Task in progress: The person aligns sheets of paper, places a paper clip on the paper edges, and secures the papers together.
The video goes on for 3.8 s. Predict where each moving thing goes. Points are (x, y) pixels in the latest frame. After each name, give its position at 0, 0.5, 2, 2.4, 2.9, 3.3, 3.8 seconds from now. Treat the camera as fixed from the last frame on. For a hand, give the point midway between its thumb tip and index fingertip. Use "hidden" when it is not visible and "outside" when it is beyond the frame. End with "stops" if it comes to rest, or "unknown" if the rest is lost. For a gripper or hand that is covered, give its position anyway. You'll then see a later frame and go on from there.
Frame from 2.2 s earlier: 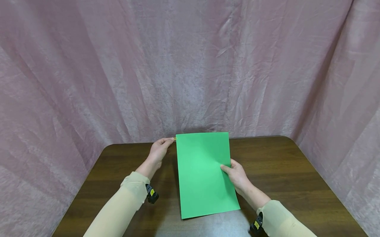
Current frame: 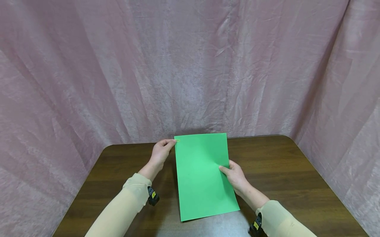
left hand: (174, 141) (175, 142) (175, 144) (175, 139) (169, 139) (168, 144) (173, 153)

